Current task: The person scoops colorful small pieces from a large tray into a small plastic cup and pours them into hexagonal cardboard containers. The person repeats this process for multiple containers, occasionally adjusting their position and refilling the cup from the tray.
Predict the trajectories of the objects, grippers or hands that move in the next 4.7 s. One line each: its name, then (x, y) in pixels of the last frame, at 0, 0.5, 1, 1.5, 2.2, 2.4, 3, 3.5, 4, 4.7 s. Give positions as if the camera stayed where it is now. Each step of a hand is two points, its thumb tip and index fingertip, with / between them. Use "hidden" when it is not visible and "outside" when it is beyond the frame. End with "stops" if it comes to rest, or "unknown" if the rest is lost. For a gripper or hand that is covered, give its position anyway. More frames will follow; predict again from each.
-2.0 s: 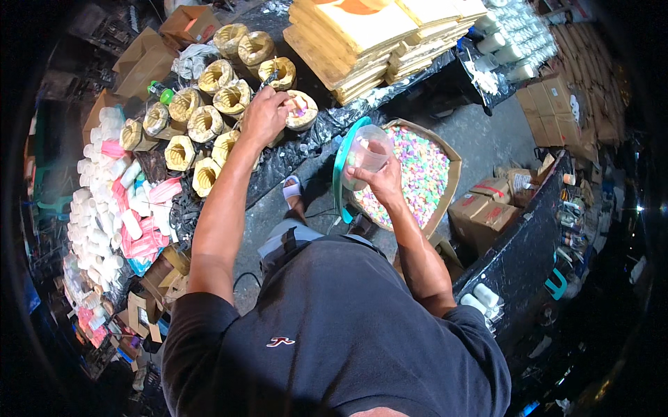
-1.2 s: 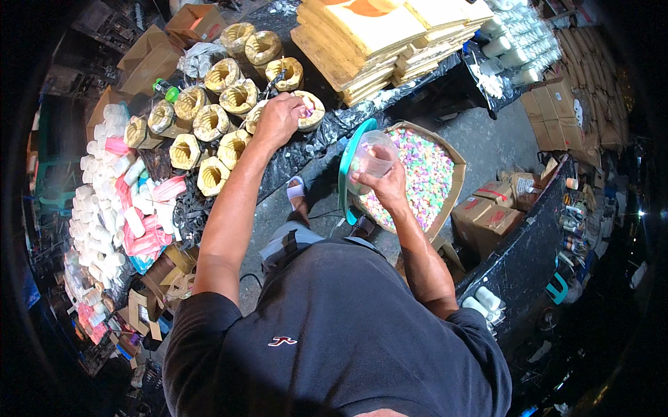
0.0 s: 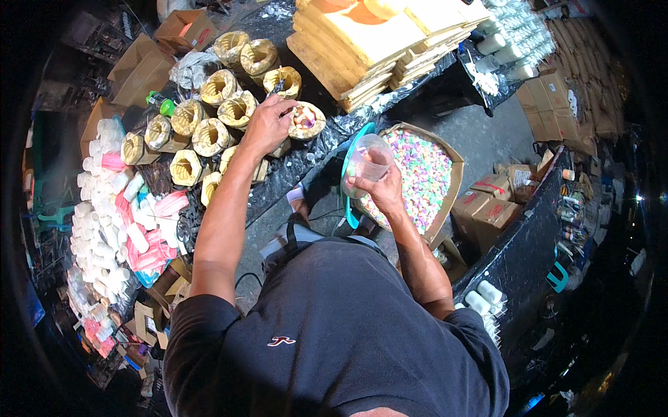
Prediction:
clear plastic cup: (368, 164) (362, 160) (358, 155) (362, 151) (352, 154) (358, 155) (352, 155) (338, 151) (309, 111) (300, 104)
left hand: (290, 115)/(297, 102) (298, 119)/(303, 110) (300, 112)/(304, 104) (296, 129)/(280, 109) (291, 113)/(295, 86) (245, 99)/(249, 92) (255, 135)/(259, 120) (265, 115)/(263, 114) (263, 123)/(265, 119) (258, 122)/(265, 117)
right hand: (350, 180)/(368, 152) (344, 175)/(363, 149) (337, 169)/(358, 143) (345, 167)/(364, 139) (331, 169)/(354, 144) (338, 172)/(361, 145) (336, 174)/(355, 145) (337, 173)/(348, 136) (309, 118)/(292, 100) (310, 120)/(294, 101)

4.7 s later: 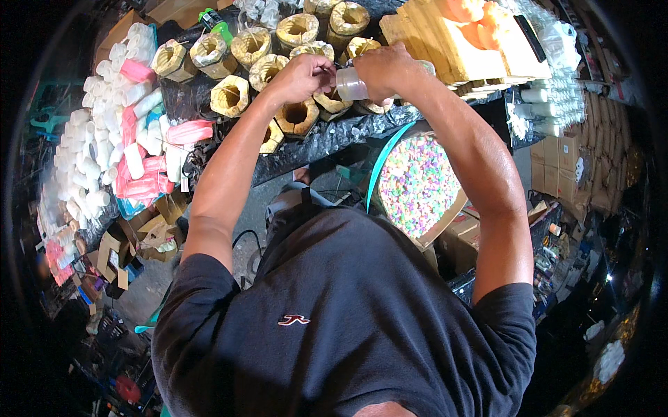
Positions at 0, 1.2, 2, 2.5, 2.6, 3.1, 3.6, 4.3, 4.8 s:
clear plastic cup: (378, 80) (370, 77) (368, 75) (371, 77) (371, 80) (377, 83) (371, 53) (371, 59) (385, 87)
left hand: (325, 79)/(333, 77) (318, 83)/(332, 76) (331, 77)/(334, 73) (329, 74)/(332, 69) (331, 70)/(334, 67) (332, 65)/(337, 65) (344, 105)/(348, 99) (335, 112)/(337, 101) (324, 104)/(326, 92)
right hand: (383, 99)/(371, 75) (390, 92)/(366, 69) (387, 91)/(367, 67) (386, 92)/(371, 73) (386, 94)/(370, 73) (384, 100)/(377, 79) (366, 58)/(351, 52) (376, 65)/(352, 53) (390, 116)/(392, 71)

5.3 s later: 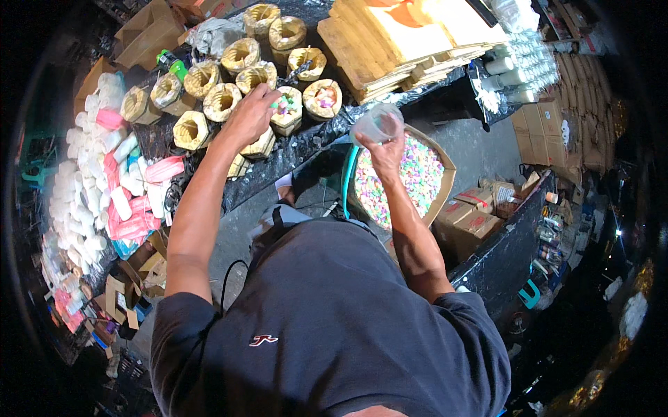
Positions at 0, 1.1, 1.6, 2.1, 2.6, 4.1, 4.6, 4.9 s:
clear plastic cup: (379, 125) (357, 107) (357, 107) (357, 107) (357, 107) (357, 113) (385, 210) (443, 180)
left hand: (270, 110)/(277, 94) (284, 103)/(280, 97) (268, 107)/(268, 98) (273, 108)/(275, 104) (283, 110)/(275, 102) (330, 176)/(327, 159) (374, 202)/(375, 197) (376, 183)/(361, 181)
right hand: (353, 137)/(381, 111) (346, 139)/(368, 126) (296, 116)/(298, 106) (299, 114)/(297, 103) (308, 116)/(307, 109) (342, 127)/(367, 110) (401, 206)/(399, 202) (441, 176)/(459, 181)

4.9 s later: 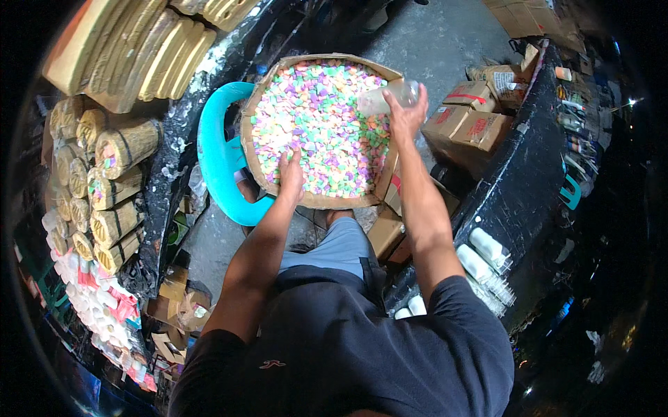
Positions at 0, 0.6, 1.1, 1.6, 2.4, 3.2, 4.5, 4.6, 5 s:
clear plastic cup: (387, 99) (338, 128) (342, 125) (341, 130) (301, 155) (294, 159) (301, 149) (303, 147) (314, 141)
left hand: (298, 147)/(288, 150) (300, 141)/(305, 140) (301, 153)/(295, 147) (301, 146)/(305, 146) (322, 164)/(293, 139) (300, 174)/(280, 147) (314, 167)/(288, 132) (315, 166)/(290, 131) (324, 156)/(301, 118)
right hand: (383, 95)/(416, 89) (339, 119)/(349, 111) (360, 104)/(353, 106) (338, 113)/(351, 105) (314, 136)/(311, 144) (327, 134)/(324, 125) (353, 130)/(348, 122) (353, 129)/(347, 119) (342, 139)/(336, 129)

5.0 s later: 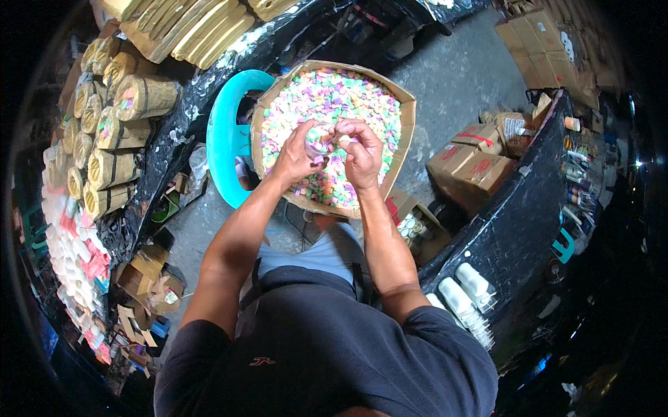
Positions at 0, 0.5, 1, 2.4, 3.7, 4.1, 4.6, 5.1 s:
clear plastic cup: (319, 143) (343, 154) (333, 154) (104, 153) (110, 131) (107, 130) (104, 127) (104, 124)
left hand: (326, 160)/(312, 119) (351, 175)/(337, 128) (248, 190)/(238, 149) (102, 167)/(108, 157) stops
right hand: (346, 142)/(343, 131) (337, 177)/(349, 143) (316, 171)/(337, 134) (119, 164)/(104, 141) (118, 141)/(103, 136) (110, 139)/(102, 137) stops

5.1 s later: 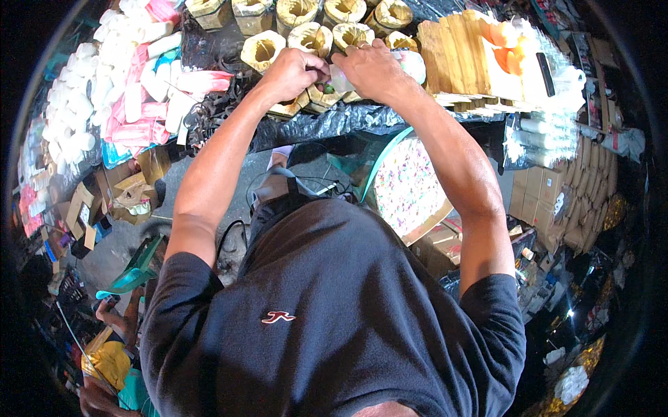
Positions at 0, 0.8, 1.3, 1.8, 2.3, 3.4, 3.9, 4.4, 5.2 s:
clear plastic cup: (376, 71) (368, 66) (369, 74) (392, 127) (366, 116) (371, 117) (368, 116) (366, 116) (330, 76)
left hand: (313, 79)/(326, 75) (316, 101)/(324, 97) (322, 96)/(329, 89) (303, 79)/(307, 70) (289, 68)/(318, 53) (271, 91)/(266, 74) (286, 91)/(288, 77) (279, 89)/(279, 85) (277, 83)/(277, 65)
right hand: (356, 72)/(342, 60) (353, 72)/(335, 58) (370, 94)/(373, 58) (371, 130)/(394, 110) (347, 133)/(383, 103) (345, 74)/(342, 70) (332, 95)/(330, 80) (348, 127)/(379, 105) (327, 77)/(309, 61)

